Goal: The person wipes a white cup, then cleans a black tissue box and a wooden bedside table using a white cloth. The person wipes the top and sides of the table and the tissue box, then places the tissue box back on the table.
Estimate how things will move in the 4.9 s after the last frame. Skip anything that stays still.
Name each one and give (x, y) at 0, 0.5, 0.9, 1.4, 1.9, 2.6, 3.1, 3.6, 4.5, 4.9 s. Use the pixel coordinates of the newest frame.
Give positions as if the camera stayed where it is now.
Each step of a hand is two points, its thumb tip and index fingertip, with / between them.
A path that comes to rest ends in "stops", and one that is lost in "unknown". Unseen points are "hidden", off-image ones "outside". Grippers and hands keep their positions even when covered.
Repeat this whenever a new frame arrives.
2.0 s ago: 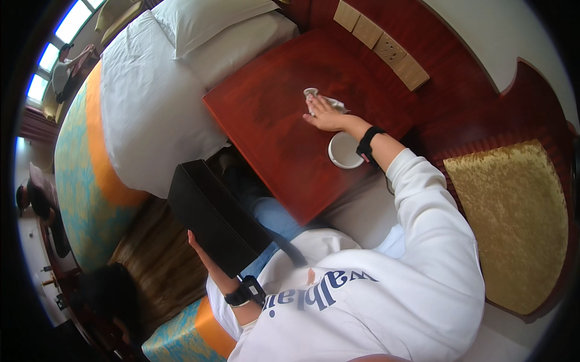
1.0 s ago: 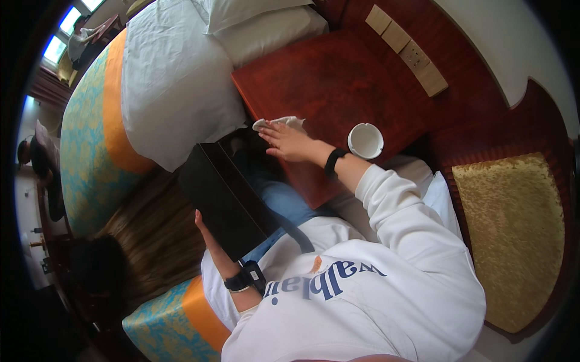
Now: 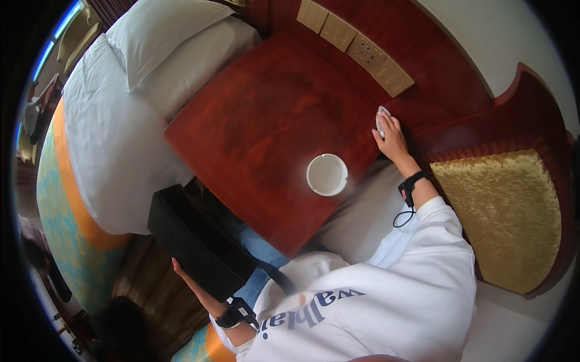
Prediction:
white cloth: (382, 119) (333, 74) (302, 79) (222, 142) (243, 127) (346, 80) (285, 67) (209, 135) (296, 38) (257, 56)
black tissue box: (199, 241) (211, 237) (199, 241) (188, 254) (191, 257) (203, 244) (199, 244) (203, 248) (207, 243) (201, 238)
left hand: (179, 263)/(181, 246) (182, 259)/(190, 239) (177, 274)/(178, 249) (184, 277)/(173, 262) (175, 286)/(172, 264) (181, 274)/(181, 251) (181, 270)/(182, 251) (185, 273)/(186, 254) (183, 265)/(186, 251) (177, 268)/(181, 248)
right hand: (375, 130)/(380, 114) (325, 88)/(329, 71) (286, 97)/(295, 77) (213, 170)/(210, 143) (261, 134)/(242, 136) (329, 83)/(332, 67) (265, 79)/(269, 62) (202, 161)/(194, 142) (283, 43)/(286, 31) (236, 71)/(240, 54)

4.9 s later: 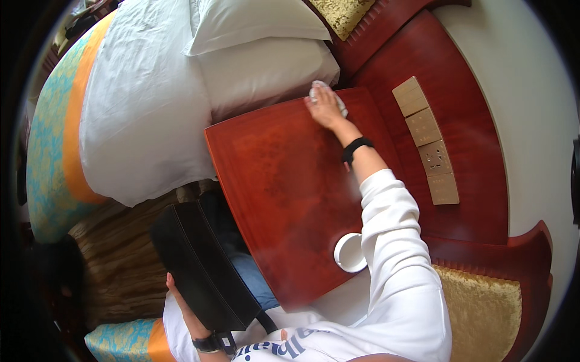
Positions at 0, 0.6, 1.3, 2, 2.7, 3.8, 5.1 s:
white cloth: (329, 98) (238, 128) (266, 209) (225, 138) (252, 203) (392, 276) (275, 207)
black tissue box: (203, 265) (201, 284) (210, 311) (181, 327) (165, 328) (201, 331) (188, 334)
left hand: (166, 287)/(176, 267) (162, 295)/(175, 273) (176, 302)/(180, 276) (197, 322)/(157, 299) (180, 320)/(146, 308) (186, 321)/(158, 288) (187, 322)/(153, 307)
right hand: (302, 101)/(312, 85) (223, 151)/(219, 128) (282, 215)/(253, 223) (245, 145)/(215, 132) (258, 206)/(242, 215) (399, 277)/(402, 262) (294, 217)/(275, 207)

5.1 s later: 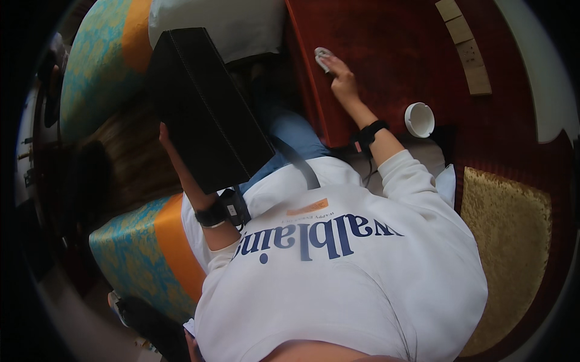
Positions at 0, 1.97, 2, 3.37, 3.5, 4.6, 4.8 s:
white cloth: (323, 59) (368, 127) (371, 127) (388, 94) (383, 100) (335, 94) (333, 118)
black tissue box: (208, 109) (424, 18) (426, 17) (437, 18) stops
left hand: (205, 140)/(171, 120) (395, 21)/(423, 23) (396, 19)/(425, 22) (380, 94)/(377, 71) (375, 95)/(371, 69) (327, 91)/(334, 95) (325, 103)/(324, 96)
right hand: (340, 73)/(324, 57) (377, 132)/(371, 112) (378, 132)/(373, 112) (412, 82)/(394, 83) (412, 82)/(396, 83) (387, 95)/(353, 89) (373, 98)/(359, 94)

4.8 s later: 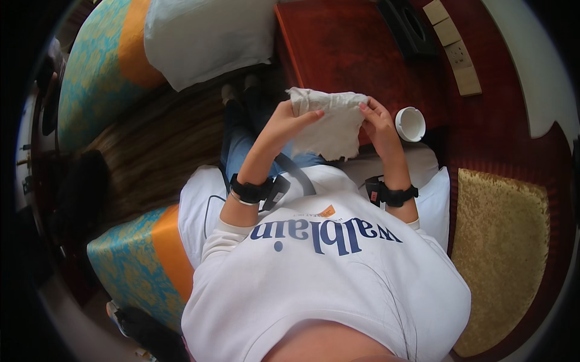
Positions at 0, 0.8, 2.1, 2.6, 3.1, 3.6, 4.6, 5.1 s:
white cloth: (328, 122) (330, 113) (310, 123) (303, 115) (372, 103) (442, 115) (328, 116) (335, 89)
white ashtray-like cup: (411, 125) (411, 125) (407, 117) (370, 46) (383, 44) stops
left hand: (321, 106)/(320, 104) (297, 99)/(310, 92) (306, 102)/(308, 100) (298, 97)/(301, 93) (368, 91)/(368, 88) (308, 85)/(311, 76) (283, 88)/(300, 95) (280, 97)/(296, 96)
right hand: (362, 102)/(351, 102) (357, 125)/(357, 109) (395, 124)/(419, 101) (361, 53)/(379, 31) (390, 101)/(378, 88) (444, 121)/(450, 115) (316, 139)/(309, 120) (326, 118)/(327, 116)

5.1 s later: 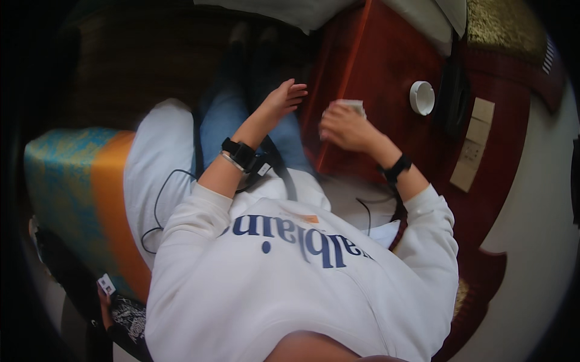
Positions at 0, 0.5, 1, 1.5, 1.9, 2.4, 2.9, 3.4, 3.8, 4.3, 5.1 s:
white cloth: (352, 109) (373, 10) outside (370, 27) (341, 146) (359, 38) (354, 53) (331, 135) (332, 135) (379, 159) (494, 289)
left hand: (291, 80)/(305, 86) (292, 96)/(304, 101) (294, 95)/(306, 100) (305, 104)/(316, 110) (317, 117)/(325, 114) (308, 113)/(317, 111) (292, 101)/(300, 97) (293, 94)/(302, 89) (304, 94)/(311, 93) (325, 106)/(327, 103) (368, 149)/(381, 141)
right hand: (326, 131)/(327, 128) (354, 11)/(355, 8) outside (354, 39)/(354, 32) (333, 163)/(330, 157) (350, 50)/(342, 44) (340, 72)/(339, 53) (324, 151)/(325, 142) (315, 157)/(316, 154) (366, 162)/(376, 152) (485, 288)/(494, 291)

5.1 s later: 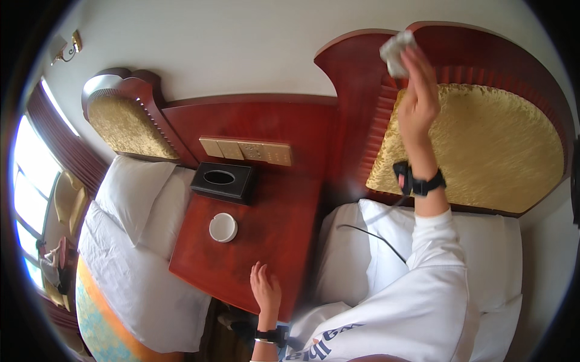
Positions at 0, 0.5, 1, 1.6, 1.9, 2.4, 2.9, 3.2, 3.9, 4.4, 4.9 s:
white cloth: (398, 52) (358, 58) (341, 171) (349, 123) (336, 44) (326, 47) (391, 29) (439, 20) (511, 43) (416, 38) (504, 64)
left hand: (274, 277)/(265, 266) (303, 280)/(298, 260) (302, 277)/(299, 258) unknown
right hand: (405, 76)/(399, 53) (338, 84)/(337, 55) (341, 189)/(331, 174) (352, 144)/(343, 125) (321, 62)/(316, 46) (313, 60)/(315, 58) (379, 34)/(385, 30) (429, 25)/(432, 23) (507, 35)/(506, 34) (390, 33)/(396, 23) (470, 34)/(472, 18)

